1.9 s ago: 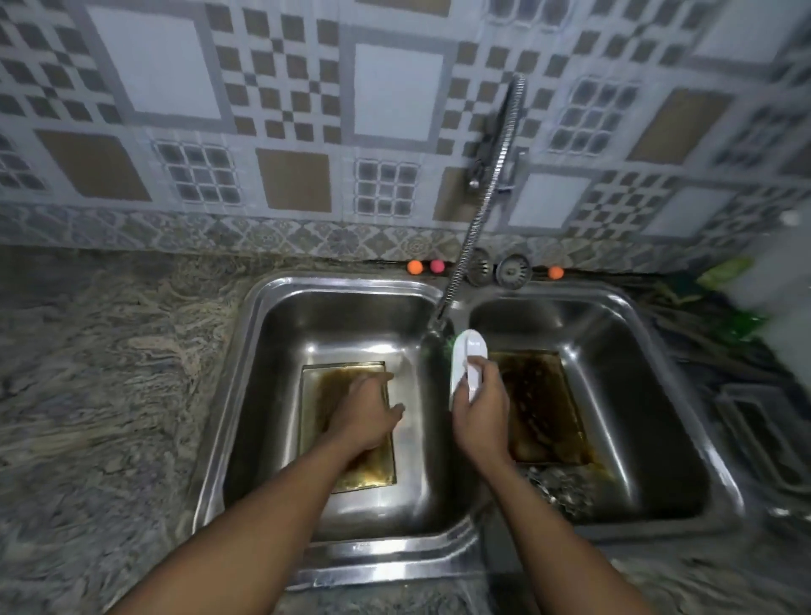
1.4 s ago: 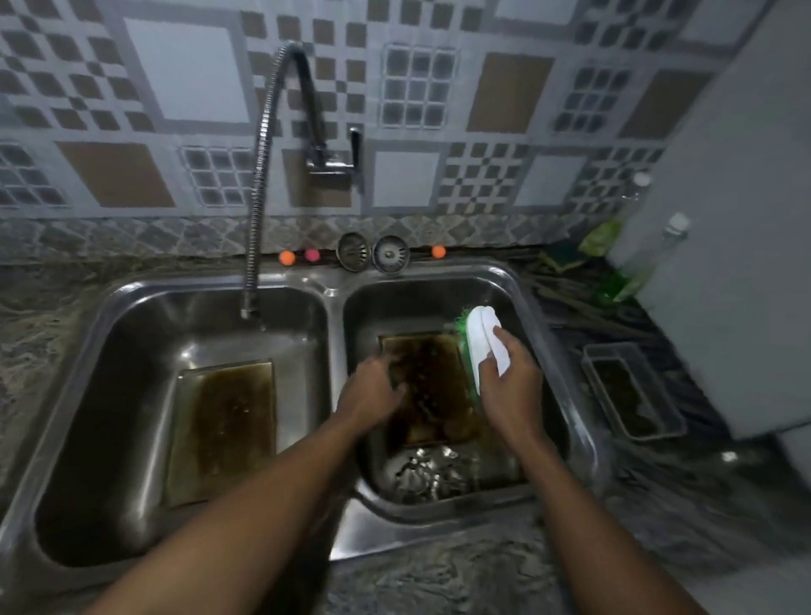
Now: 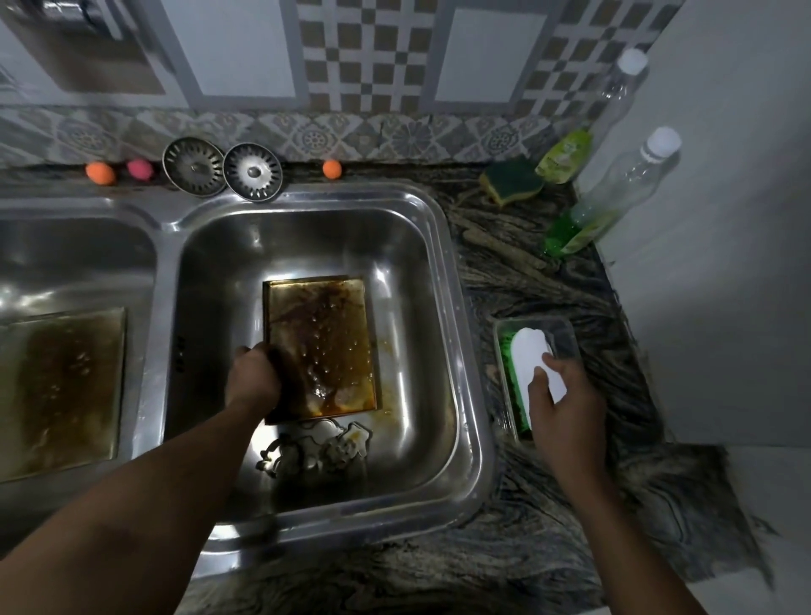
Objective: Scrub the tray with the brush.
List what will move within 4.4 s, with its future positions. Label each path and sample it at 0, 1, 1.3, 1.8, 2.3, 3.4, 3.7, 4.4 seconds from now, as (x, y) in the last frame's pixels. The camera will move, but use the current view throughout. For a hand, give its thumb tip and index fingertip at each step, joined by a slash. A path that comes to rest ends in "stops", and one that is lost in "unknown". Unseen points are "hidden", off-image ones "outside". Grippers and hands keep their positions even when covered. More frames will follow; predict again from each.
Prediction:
white scrub brush with green bristles: (532, 368) (528, 363) (528, 362) (527, 363) (528, 364) (256, 158) (245, 184) (287, 166)
metal tray with dark brown stains: (321, 347) (323, 338) (331, 337) (288, 302) (259, 267) (291, 261) stops
left hand: (263, 370)/(270, 353) (277, 345)/(267, 328) (305, 353)/(303, 325) (258, 342)/(261, 303) (232, 337)/(227, 280) (249, 297)/(202, 228) (246, 294)/(193, 226) (270, 290)/(194, 203)
right hand: (536, 373)/(540, 359) (532, 366)/(535, 352) (531, 367)/(536, 353) (531, 368)/(537, 354) (534, 371)/(539, 356) (262, 134)/(270, 112) (253, 162)/(256, 139) (294, 149)/(299, 132)

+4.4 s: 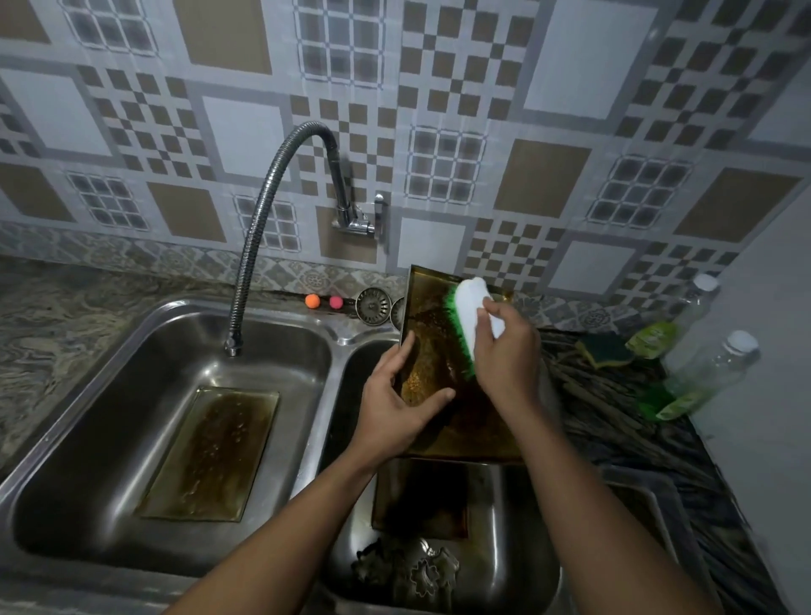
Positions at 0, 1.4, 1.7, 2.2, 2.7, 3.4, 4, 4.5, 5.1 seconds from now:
white scrub brush with green bristles: (473, 318) (432, 412) (495, 398) (491, 366) (465, 297) (458, 331) (438, 391) (529, 371) (512, 323)
metal tray with dark brown stains: (456, 374) (439, 344) (426, 335) (425, 337) (460, 365) (445, 343) (453, 331) (421, 331) (441, 316)
left hand: (451, 392)/(412, 330) (366, 339)/(387, 316) (366, 328)/(373, 305) (375, 333)/(373, 308) (412, 351)/(416, 330) (392, 330)/(402, 307) (389, 324)/(393, 299) (408, 348)/(370, 293) (408, 338)/(380, 274)
right hand: (482, 310)/(483, 301) (438, 414)/(431, 404) (499, 400)/(493, 385) (499, 370)/(496, 356) (480, 288)/(477, 277) (472, 320)/(468, 311) (442, 395)/(438, 386) (539, 364)/(532, 349) (482, 336)/(487, 321)

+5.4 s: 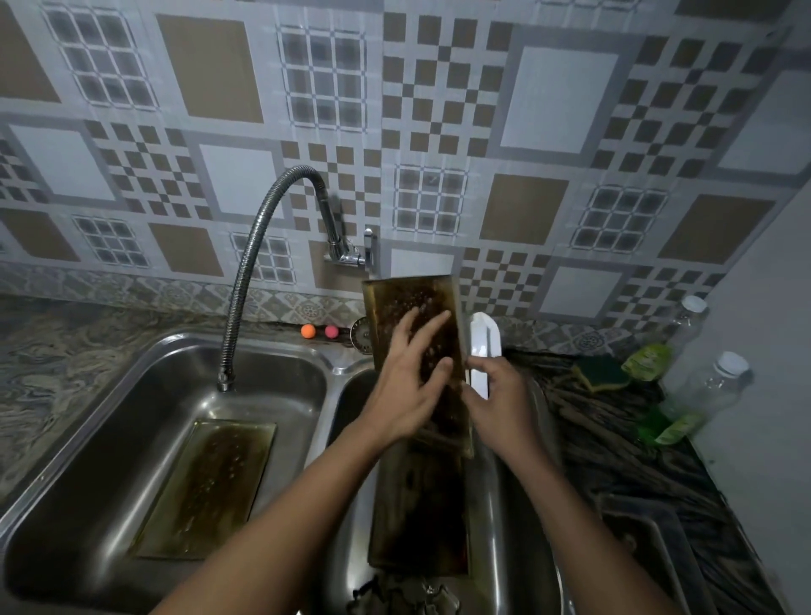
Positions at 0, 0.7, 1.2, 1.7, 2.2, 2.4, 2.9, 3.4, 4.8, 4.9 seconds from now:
white scrub brush with green bristles: (484, 353) (444, 350) (664, 516) (642, 560) (647, 559) (645, 486) (424, 353) (424, 367) (495, 436) (507, 403)
metal tray with dark brown stains: (418, 360) (400, 363) (410, 406) (417, 426) (425, 417) (434, 421) (436, 434) (431, 415) (411, 380) (424, 390)
left hand: (449, 357)/(447, 310) (394, 346)/(374, 289) (379, 376)/(382, 344) (387, 391)/(389, 365) (389, 384)/(397, 360) (392, 385)/(398, 359) (397, 384)/(397, 344) (384, 355)/(388, 328) (358, 341)/(354, 311) (369, 348)/(366, 317)
right hand: (456, 383)/(461, 359) (417, 385)/(422, 360) (678, 513)/(677, 489) (653, 549)/(649, 533) (662, 552)/(657, 536) (658, 481)/(655, 462) (437, 340)/(434, 326) (440, 350)/(435, 338) (504, 427)/(501, 409) (517, 395)/(513, 377)

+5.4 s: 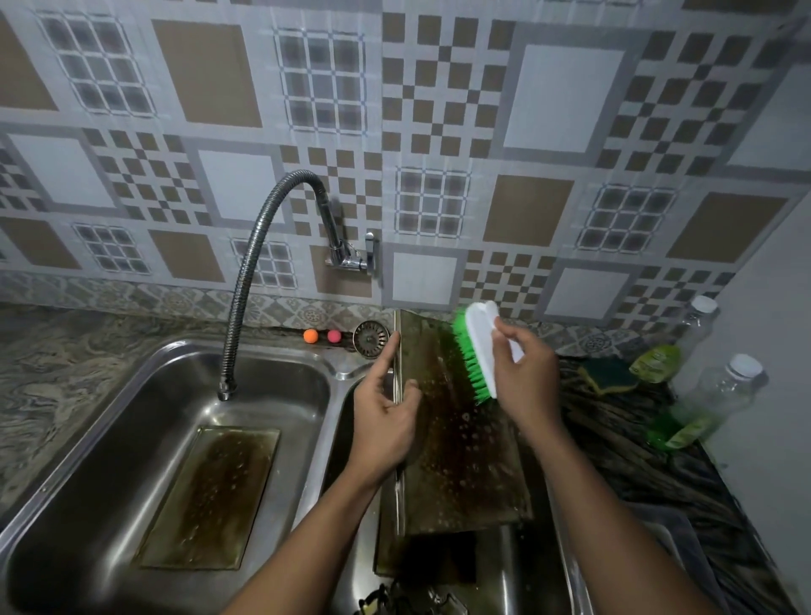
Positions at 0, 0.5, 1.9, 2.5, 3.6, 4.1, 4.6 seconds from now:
white scrub brush with green bristles: (483, 347) (449, 388) (600, 489) (665, 584) (569, 444) (458, 427) (390, 441)
metal tray with dark brown stains: (455, 425) (436, 416) (423, 403) (431, 437) (463, 438) (423, 417) (346, 442)
left hand: (412, 385)/(398, 334) (378, 355)/(376, 330) (396, 378)/(370, 334) (414, 414)/(387, 357) (444, 400)/(446, 366) (426, 403)/(425, 370) (278, 464)/(287, 423)
right hand: (499, 331)/(497, 319) (466, 372)/(460, 356) (612, 485)/(607, 467) (671, 584)/(674, 560) (562, 454)/(558, 429) (433, 496)/(437, 434) (364, 467)/(374, 434)

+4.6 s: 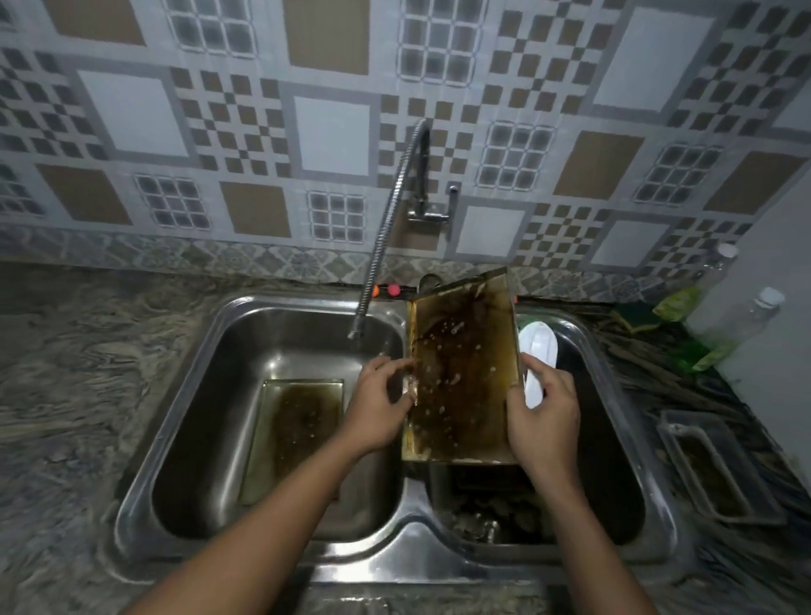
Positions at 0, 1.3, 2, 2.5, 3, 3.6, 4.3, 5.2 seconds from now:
white scrub brush with green bristles: (537, 359) (347, 407) (441, 363) (715, 429) (710, 444) (705, 443) (727, 437) (571, 299)
metal tray with dark brown stains: (464, 372) (293, 433) stops
metal tray with olive greasy film: (488, 479) (488, 479) (488, 479) (488, 479) (488, 432) (495, 426) (517, 388) (562, 339)
left hand: (415, 391)/(415, 357) (250, 446)/(261, 440) (366, 406)/(364, 388) (483, 425)/(474, 424) (465, 437)/(455, 422) (474, 419)/(463, 426) (503, 400)/(495, 375) (522, 336)/(510, 291)
right hand: (515, 382)/(518, 355) (335, 432)/(329, 408) (439, 383)/(444, 357) (722, 423)/(721, 412) (713, 443)/(710, 433) (710, 442)/(708, 433) (731, 436)/(729, 428) (583, 294)/(577, 282)

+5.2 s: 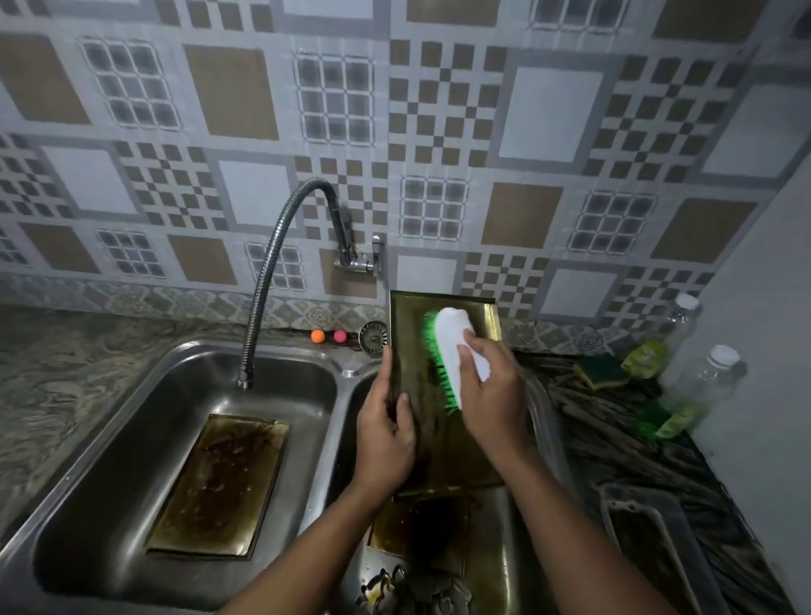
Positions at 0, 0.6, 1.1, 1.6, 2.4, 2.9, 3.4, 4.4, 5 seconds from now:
white scrub brush with green bristles: (455, 354) (478, 346) (462, 367) (447, 379) (450, 321) (449, 337) (434, 376) (523, 400) (473, 386)
metal tray with olive greasy film: (445, 397) (444, 392) (441, 375) (442, 364) (460, 390) (460, 376) (443, 352) (438, 374) (428, 376)
left hand: (401, 392)/(386, 344) (391, 381)/(383, 345) (392, 367)/(385, 333) (393, 357)/(385, 326) (415, 371)/(406, 334) (414, 361)/(404, 326) (392, 351)/(388, 319) (400, 379)/(376, 335) (445, 357)/(435, 329)
right hand: (465, 349)/(464, 335) (484, 336)/(484, 326) (470, 361)/(468, 347) (458, 375)/(457, 361) (460, 308)/(458, 299) (460, 325)/(456, 317) (447, 368)/(443, 359) (511, 397)/(499, 396) (453, 434)/(450, 409)

